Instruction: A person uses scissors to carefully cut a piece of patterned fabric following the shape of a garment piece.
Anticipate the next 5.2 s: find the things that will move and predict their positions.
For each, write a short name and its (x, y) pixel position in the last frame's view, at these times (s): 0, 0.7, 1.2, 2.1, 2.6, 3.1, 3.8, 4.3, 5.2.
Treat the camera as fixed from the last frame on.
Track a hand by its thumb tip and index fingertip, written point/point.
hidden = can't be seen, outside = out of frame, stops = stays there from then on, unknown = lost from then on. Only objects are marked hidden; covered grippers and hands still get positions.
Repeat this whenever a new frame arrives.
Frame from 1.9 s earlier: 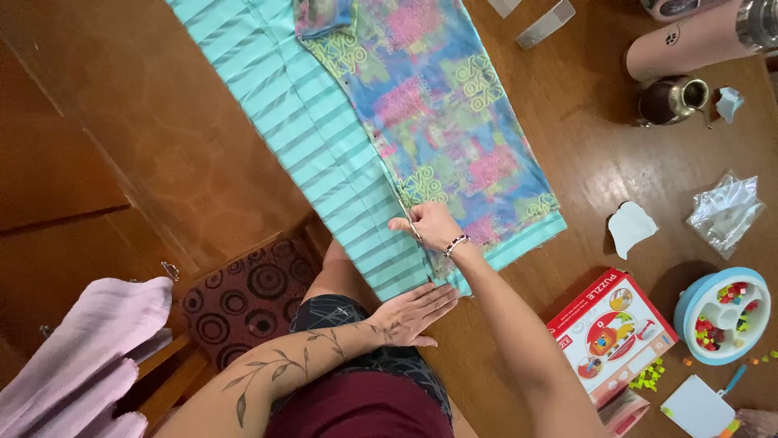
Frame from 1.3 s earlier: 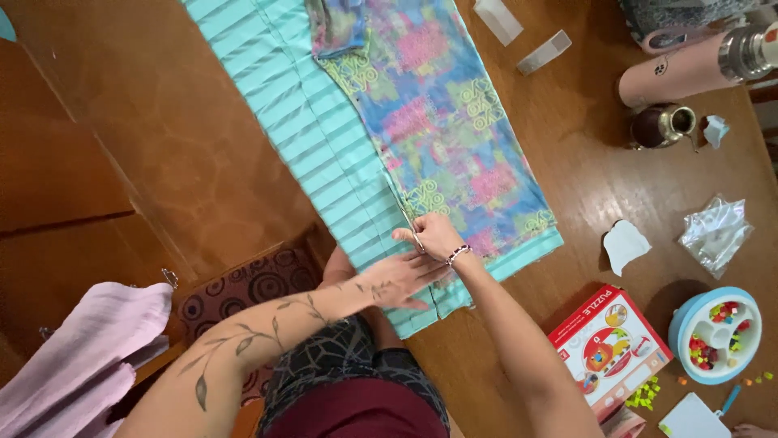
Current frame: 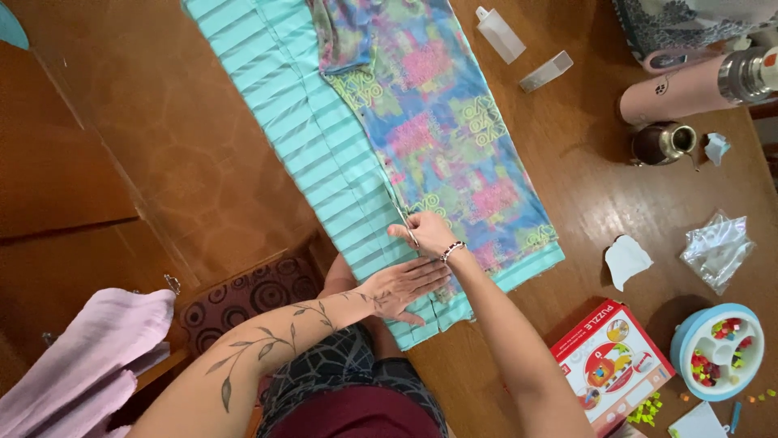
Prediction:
metal scissors: (405, 223) (403, 215) (406, 226) (404, 224) (397, 215) (396, 216) (391, 205) (386, 200) (383, 192)
left hand: (426, 329)/(450, 277) (402, 251)/(382, 247) (384, 212)/(360, 174) (392, 220)/(359, 176) (389, 218)/(359, 176) (388, 216)/(359, 174) (389, 218)/(359, 175) (389, 216)/(358, 173) (360, 186)/(339, 144)
right hand: (385, 230)/(411, 244) (384, 219)/(409, 235) (384, 230)/(411, 244) (385, 230)/(411, 243) (378, 222)/(402, 236) (378, 223)/(403, 237) (370, 210)/(397, 226) (368, 205)/(392, 220) (362, 195)/(388, 212)

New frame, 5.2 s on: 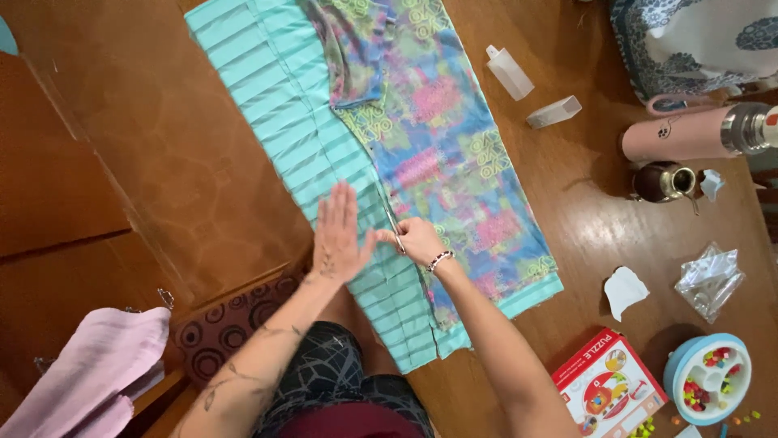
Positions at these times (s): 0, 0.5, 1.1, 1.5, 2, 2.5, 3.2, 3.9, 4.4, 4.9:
metal scissors: (395, 230) (391, 221) (391, 220) (390, 219) (390, 214) (389, 210) (386, 198) (387, 198) (382, 191) (385, 190)
left hand: (375, 227)/(355, 188) (370, 201)/(338, 156) (370, 200)/(338, 154) (370, 201)/(337, 155) (368, 201)/(336, 154) stops
right hand: (375, 233)/(400, 250) (368, 225)/(394, 242) (369, 224)/(394, 241) (370, 225)/(396, 242) (370, 222)/(396, 238) (368, 216)/(394, 233) (366, 207)/(394, 222) (368, 206)/(398, 217) stops

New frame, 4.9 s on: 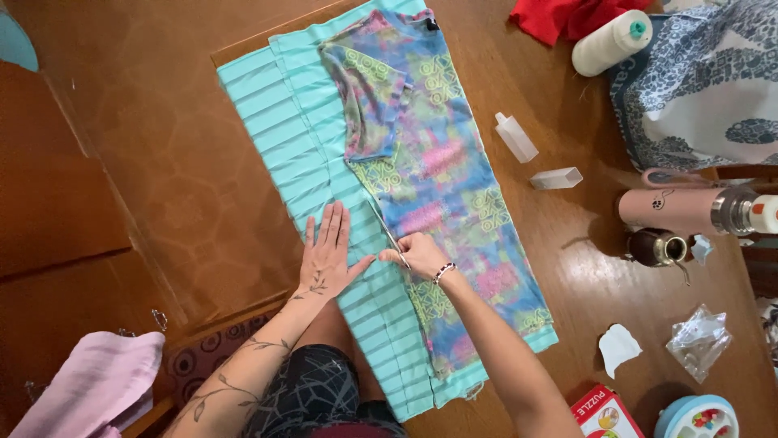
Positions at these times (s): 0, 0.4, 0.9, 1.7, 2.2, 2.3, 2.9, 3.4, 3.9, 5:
metal scissors: (394, 243) (389, 236) (390, 236) (386, 230) (387, 230) (385, 229) (378, 220) (379, 221) (375, 216) (368, 206)
right hand: (379, 255)/(403, 264) (371, 246)/(398, 257) (372, 247)/(399, 256) (369, 243)/(397, 253) (367, 244)/(395, 253) (364, 242)/(393, 251) (362, 230)/(389, 239) (364, 233)/(391, 240) (357, 227)/(384, 236) (348, 215)/(377, 227)

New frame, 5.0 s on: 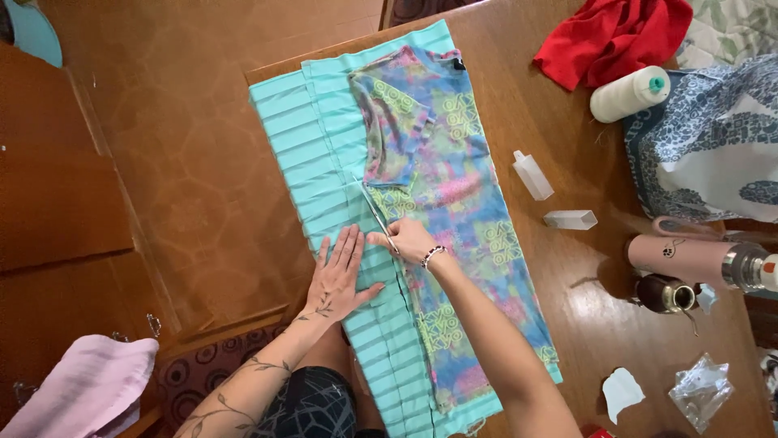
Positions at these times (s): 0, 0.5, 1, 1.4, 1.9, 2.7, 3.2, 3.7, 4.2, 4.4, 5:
metal scissors: (385, 232) (383, 232) (378, 224) (379, 223) (379, 224) (408, 278) (508, 363) (510, 408) (520, 379) (529, 347) (517, 333)
turquoise striped fabric: (372, 248) (372, 248) (372, 248) (372, 248) (372, 248) (372, 248) (372, 248) (372, 248) (371, 248) (370, 242) (361, 224)
left hand: (386, 283)/(365, 233) (386, 279)/(365, 232) (384, 283)/(364, 232) (383, 283)/(364, 233) (383, 283)/(364, 234) (377, 286)/(360, 234) (378, 308)/(369, 256) (386, 391)/(387, 349) (390, 297)/(387, 261) (381, 215)/(384, 184) (434, 161)/(461, 125)
right hand: (365, 240)/(392, 253) (366, 239)/(392, 250) (363, 232)/(389, 245) (377, 237)/(389, 245) (378, 238)/(390, 246) (387, 293)/(414, 298) (486, 346)/(523, 349) (480, 403)/(507, 410) (496, 363)/(517, 382) (499, 330)/(519, 357) (488, 312)/(511, 347)

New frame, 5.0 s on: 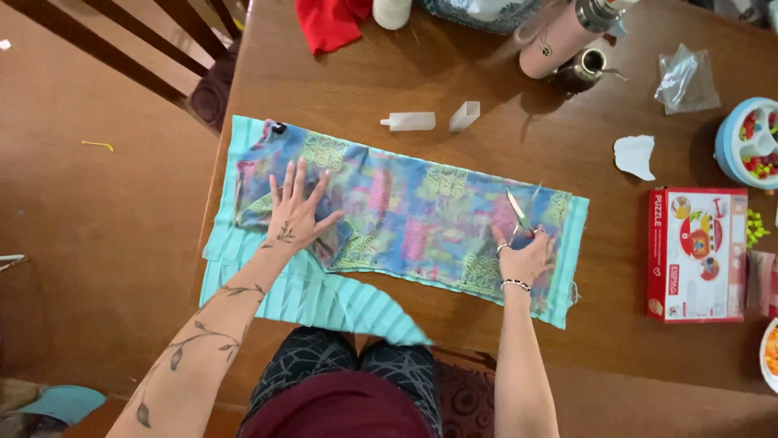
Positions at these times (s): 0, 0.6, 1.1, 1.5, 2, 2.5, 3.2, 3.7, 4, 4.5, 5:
metal scissors: (523, 221) (531, 203) (545, 176) (500, 232) (449, 310) (479, 357) (545, 307) (533, 306) (478, 298) (373, 284) (373, 267)
multicolored patterned T-shirt: (405, 215) (414, 205) (429, 175) stops
turquoise striped fabric: (359, 286) (352, 255) (362, 221) (361, 221) (353, 243) (386, 241) (398, 243) stops
left hand: (343, 212)/(328, 170) (356, 197)/(339, 156) (372, 159)/(357, 119) (351, 204)/(353, 182) (363, 347)/(377, 328) (441, 276)/(429, 238) (415, 319)/(415, 277) (338, 315)/(332, 279) (330, 307)/(320, 269) (346, 256)/(332, 224) (337, 255)/(326, 221)
right hand: (492, 232)/(530, 234) (495, 212)/(539, 212) (511, 185)/(555, 185) (471, 237)/(498, 236) (420, 314)/(436, 311) (455, 345)/(466, 353) (525, 302)/(558, 297) (514, 310)/(550, 302) (458, 294)/(483, 288) (354, 299)/(370, 309) (358, 285)/(380, 300)

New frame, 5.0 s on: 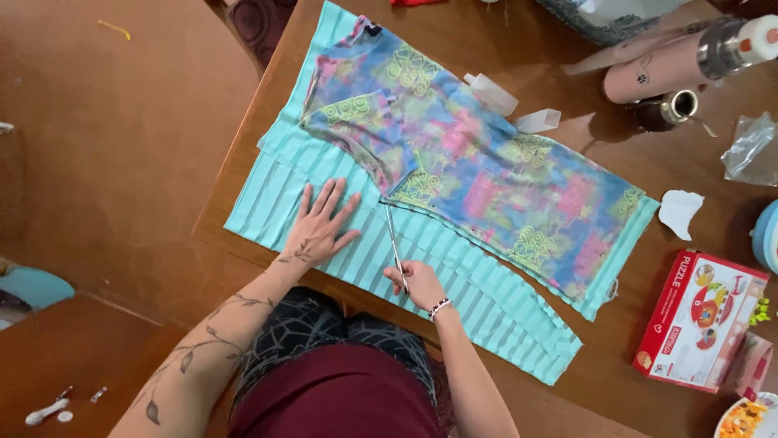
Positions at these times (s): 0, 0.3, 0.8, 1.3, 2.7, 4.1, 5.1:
metal scissors: (396, 254) (392, 250) (388, 242) (388, 240) (385, 231) (387, 225) (389, 224)
right hand: (378, 269)/(395, 289) (373, 266)/(394, 284) (371, 262)/(395, 278) (370, 259)/(394, 271) (365, 245)/(391, 264) (371, 243)/(395, 256) (371, 239)/(398, 254)

